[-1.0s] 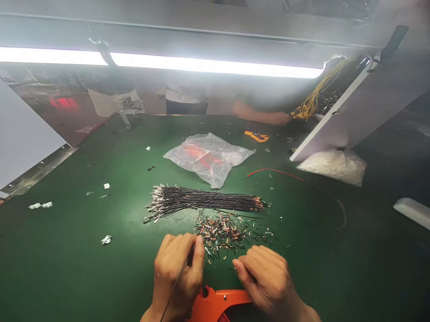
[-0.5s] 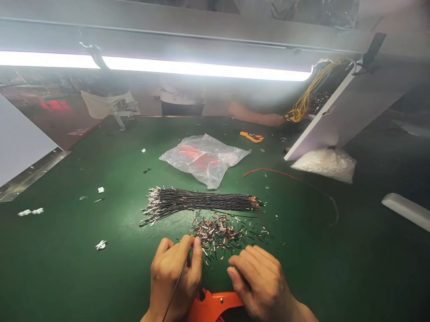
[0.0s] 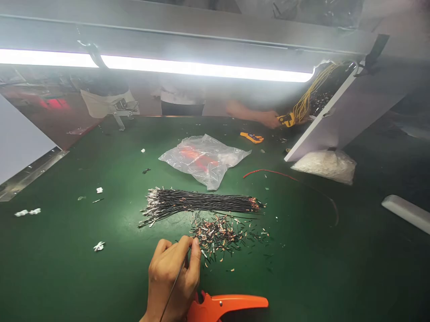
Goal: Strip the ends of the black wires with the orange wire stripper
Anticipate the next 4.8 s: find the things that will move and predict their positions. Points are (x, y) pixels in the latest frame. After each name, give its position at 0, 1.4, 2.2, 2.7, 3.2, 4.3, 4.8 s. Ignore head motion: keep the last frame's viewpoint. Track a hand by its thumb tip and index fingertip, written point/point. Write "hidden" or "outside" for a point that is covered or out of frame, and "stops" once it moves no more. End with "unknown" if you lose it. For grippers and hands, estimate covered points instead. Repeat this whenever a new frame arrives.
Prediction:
orange wire stripper: (212, 308) (212, 308) (212, 308) (212, 308) (227, 257) (240, 229) hidden
single black wire: (173, 289) (173, 287) (172, 287) (165, 298) (114, 300) (211, 284) (187, 292)
left hand: (196, 243)/(194, 260) (195, 240)/(196, 255) (198, 243)/(198, 256) (195, 246)/(199, 259) (155, 251)/(164, 261) (207, 266)/(217, 279) (190, 263)/(200, 281)

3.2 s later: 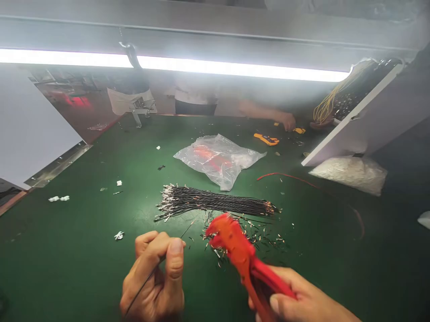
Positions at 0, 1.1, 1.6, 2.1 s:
orange wire stripper: (243, 258) (257, 231) hidden hidden
single black wire: (142, 286) (229, 283) (206, 288) (219, 302)
left hand: (177, 244)/(186, 255) (224, 265)/(235, 279) (208, 260)/(219, 278) (217, 268)/(224, 299)
right hand: (261, 297)/(247, 282) outside/(262, 268) unknown

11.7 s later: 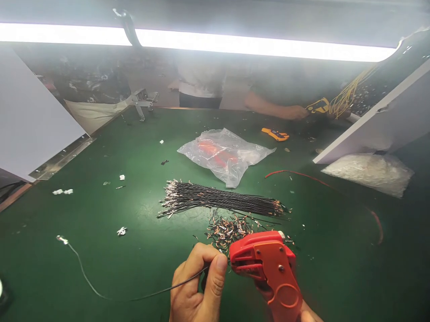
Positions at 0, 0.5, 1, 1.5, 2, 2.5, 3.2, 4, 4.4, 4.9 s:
orange wire stripper: hidden hidden (299, 257) (309, 257) (290, 249) (278, 257) (278, 256) (269, 271) (271, 265) (261, 276)
single black wire: (144, 297) (151, 285) (182, 310) (167, 306) (167, 296) hidden hidden hidden (225, 314) (229, 318)
left hand: (217, 255)/(224, 277) (211, 248)/(217, 268) (231, 262)/(234, 268) (240, 270)/(253, 271) (234, 262)/(244, 273) (230, 260)/(239, 275) (232, 260)/(240, 272) (218, 256)/(226, 258) (229, 270)/(242, 271) (233, 282)/(245, 300)

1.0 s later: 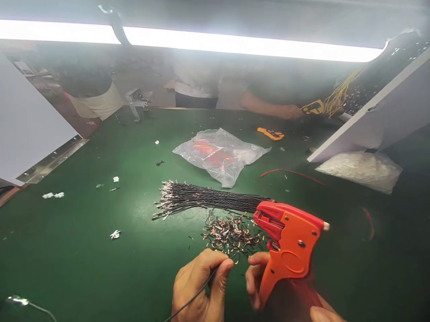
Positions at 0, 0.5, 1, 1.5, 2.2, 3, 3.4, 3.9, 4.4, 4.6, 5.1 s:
orange wire stripper: (292, 255) (302, 255) (285, 248) (272, 256) (272, 255) (264, 271) (266, 264) (256, 276) (258, 270) (255, 274) (255, 269)
single black wire: (175, 314) (159, 310) (161, 300) hidden hidden hidden (219, 316) (223, 320) outside outside outside
left hand: (225, 263)/(229, 269) (235, 271)/(247, 271) (229, 262)/(239, 273) (225, 260)/(234, 275) (228, 260)/(235, 272) (212, 257)/(220, 259) (224, 270)/(237, 271) (227, 283)/(239, 301) (225, 287)/(235, 305) (225, 287)/(237, 306) (229, 286)/(240, 306)
right hand: outside/(259, 259) (327, 303)/(264, 265) (305, 291)/(259, 280) (291, 302)/(249, 299) (293, 302)/(247, 262) outside/(238, 287) outside/(233, 286) outside/(220, 302) outside/(227, 302) outside/(221, 306) (262, 317)/(233, 316)

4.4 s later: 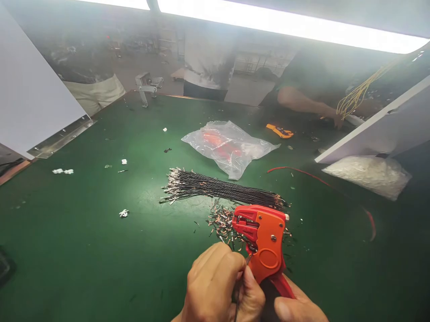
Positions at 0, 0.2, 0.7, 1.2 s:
right hand: (288, 319)/(235, 280) (285, 321)/(229, 283) (271, 295)/(239, 294) (268, 283)/(256, 302)

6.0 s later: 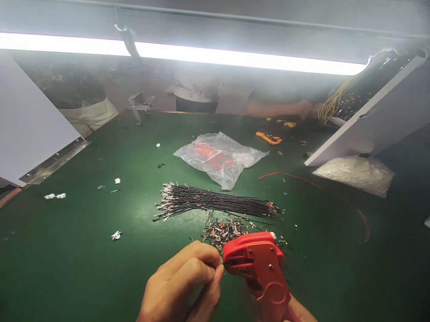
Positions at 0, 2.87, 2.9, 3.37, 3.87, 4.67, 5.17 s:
orange wire stripper: hidden hidden hidden hidden (282, 245) (275, 249) (259, 254)
single black wire: hidden (139, 259) (139, 259) (151, 258) (160, 265) (170, 291) hidden
left hand: (215, 267)/(217, 287) (219, 244)/(204, 273) (219, 244)/(204, 272) (223, 244)/(207, 272) (224, 246)/(217, 266) (229, 256)/(231, 275) (233, 266)/(246, 276)

